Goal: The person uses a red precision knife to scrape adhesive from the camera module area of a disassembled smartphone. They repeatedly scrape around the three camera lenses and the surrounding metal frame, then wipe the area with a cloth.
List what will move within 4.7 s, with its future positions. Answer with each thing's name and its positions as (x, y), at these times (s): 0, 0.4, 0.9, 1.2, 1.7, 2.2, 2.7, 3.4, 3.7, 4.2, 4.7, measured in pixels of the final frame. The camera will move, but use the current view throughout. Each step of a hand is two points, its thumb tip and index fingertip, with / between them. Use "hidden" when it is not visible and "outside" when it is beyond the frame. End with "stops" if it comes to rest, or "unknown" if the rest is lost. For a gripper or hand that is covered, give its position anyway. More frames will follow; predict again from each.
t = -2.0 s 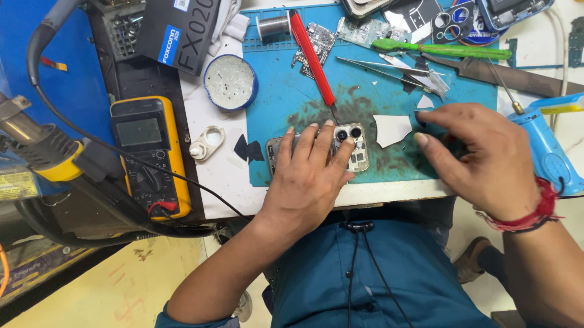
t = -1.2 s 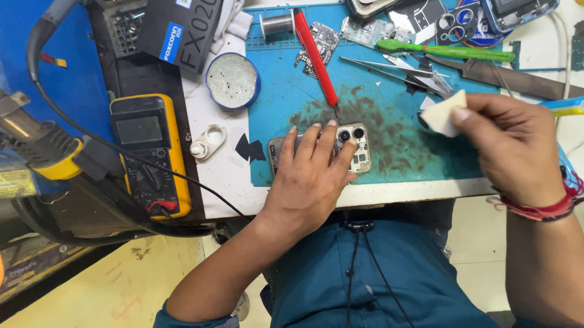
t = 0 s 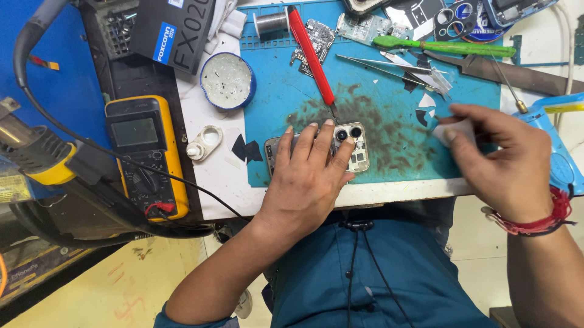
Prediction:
large white shard: (454, 134) (441, 133) (424, 138) (458, 107) (446, 103) (434, 138) stops
yellow glue bottle: (563, 104) (563, 104) (563, 104) (563, 104) (563, 104) (563, 104) (563, 104) (539, 135) (493, 155) (490, 151) (491, 151)
long pointed metal tweezers: (383, 67) (383, 67) (371, 90) (372, 81) stops
flat silver tweezers: (406, 66) (406, 66) (393, 85) (412, 64) stops
right hand: (460, 130)/(465, 108) (454, 120)/(451, 112) (438, 117)/(429, 109) (474, 95)/(472, 85) (462, 95)/(463, 78) (454, 126)/(459, 115) (545, 123)/(535, 116) (515, 154)/(529, 131) (477, 165)/(496, 145) (480, 161)/(488, 140) (482, 160)/(488, 138)

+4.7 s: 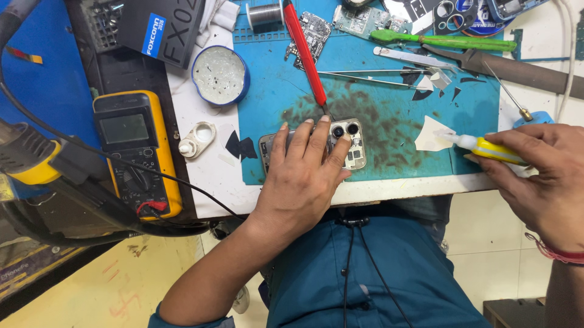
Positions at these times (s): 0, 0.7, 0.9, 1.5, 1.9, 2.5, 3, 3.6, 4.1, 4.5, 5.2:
red precision knife: (305, 55) (305, 55) (305, 55) (305, 55) (305, 55) (304, 57) (496, 84) (481, 192) (482, 206) (410, 178) (402, 176)
yellow glue bottle: (493, 149) (563, 133) (568, 102) (583, 9) hidden hidden hidden hidden hidden hidden hidden
right hand: (482, 158)/(490, 136) (554, 140)/(559, 122) (570, 104)/(573, 93) (549, 41)/(555, 39) (509, 80)/(517, 76) (299, 85)/(330, 69) (461, 98)/(469, 90) (472, 188)/(472, 175) (446, 198)/(458, 177) (383, 171)/(394, 150) (374, 171)/(386, 150)

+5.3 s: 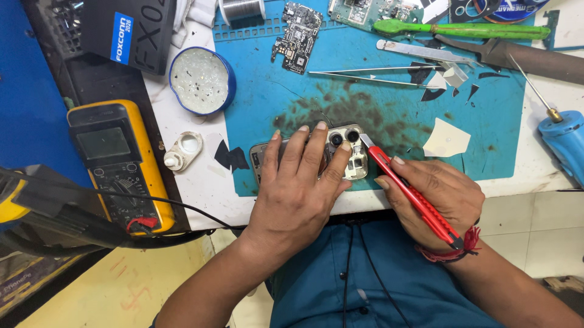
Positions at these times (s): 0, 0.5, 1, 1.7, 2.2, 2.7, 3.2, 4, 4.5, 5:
red precision knife: (413, 196) (506, 209) (484, 206) (510, 213) (460, 179) (434, 176) (431, 174) (432, 174) (435, 176) (472, 207)
right hand: (380, 178)/(396, 156) (473, 186)/(492, 174) (459, 184)/(473, 177) (484, 189)/(509, 172) (435, 170)/(424, 138) (392, 149)/(389, 140) (389, 146)/(386, 139) (387, 146)/(384, 140) (389, 146)/(385, 141) (425, 180)/(436, 161)

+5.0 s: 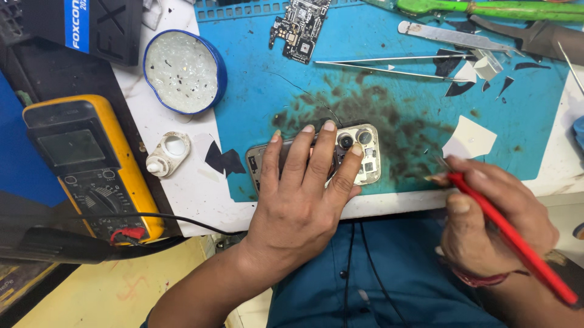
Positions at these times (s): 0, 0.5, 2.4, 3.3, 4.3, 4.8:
red precision knife: (509, 235) (496, 249) (464, 192) (469, 194) stops
right hand: (448, 192)/(462, 170) (458, 192)/(463, 187) (400, 152)/(408, 144) (401, 153)/(410, 147) stops

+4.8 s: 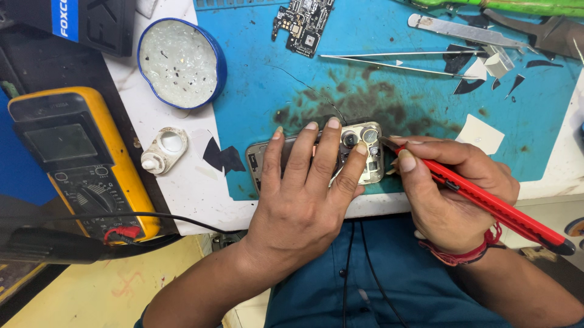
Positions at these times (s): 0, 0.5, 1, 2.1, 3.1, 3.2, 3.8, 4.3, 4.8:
red precision knife: (480, 197) (488, 204) (418, 208) (505, 227) (468, 235) (447, 238) (427, 216) (427, 215) (432, 217)
left hand: (362, 188)/(359, 143) (359, 188)/(358, 143) (358, 189)/(357, 146) (361, 192)/(358, 148) (375, 183)/(361, 141) stops
right hand: (407, 154)/(415, 150) (442, 177)/(450, 144) (383, 172)/(392, 140) (479, 190)/(497, 178) (434, 194)/(452, 185) (409, 192)/(421, 184) (383, 176)/(378, 160) stops

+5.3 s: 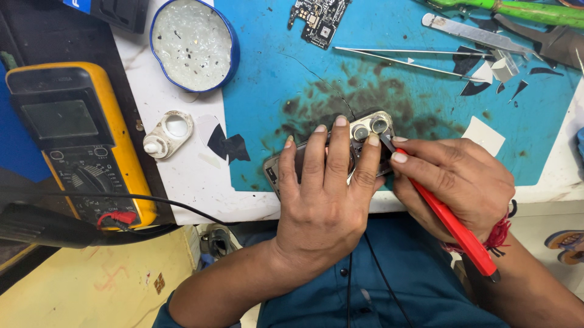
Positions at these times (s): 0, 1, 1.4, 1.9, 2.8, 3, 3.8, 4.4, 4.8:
red precision knife: (444, 212) (469, 251) (477, 244) (583, 218) (503, 194) (499, 184) (486, 184) (481, 179) (481, 179)
disassembled smartphone: (331, 159) (337, 161) (335, 159) (328, 146) (314, 145) (315, 145) (310, 139) stops
left hand: (382, 177)/(372, 135) (385, 182)/(376, 137) (384, 179)/(373, 135) (367, 182)/(374, 129) (323, 183)/(357, 151) (322, 184)/(357, 151) (319, 184)/(352, 158) stops
right hand: (395, 169)/(399, 154) (419, 199)/(435, 191) (427, 198)/(446, 186) (516, 171)/(528, 155) (419, 170)/(420, 154) (411, 158)/(412, 141) (400, 166)/(402, 152) stops

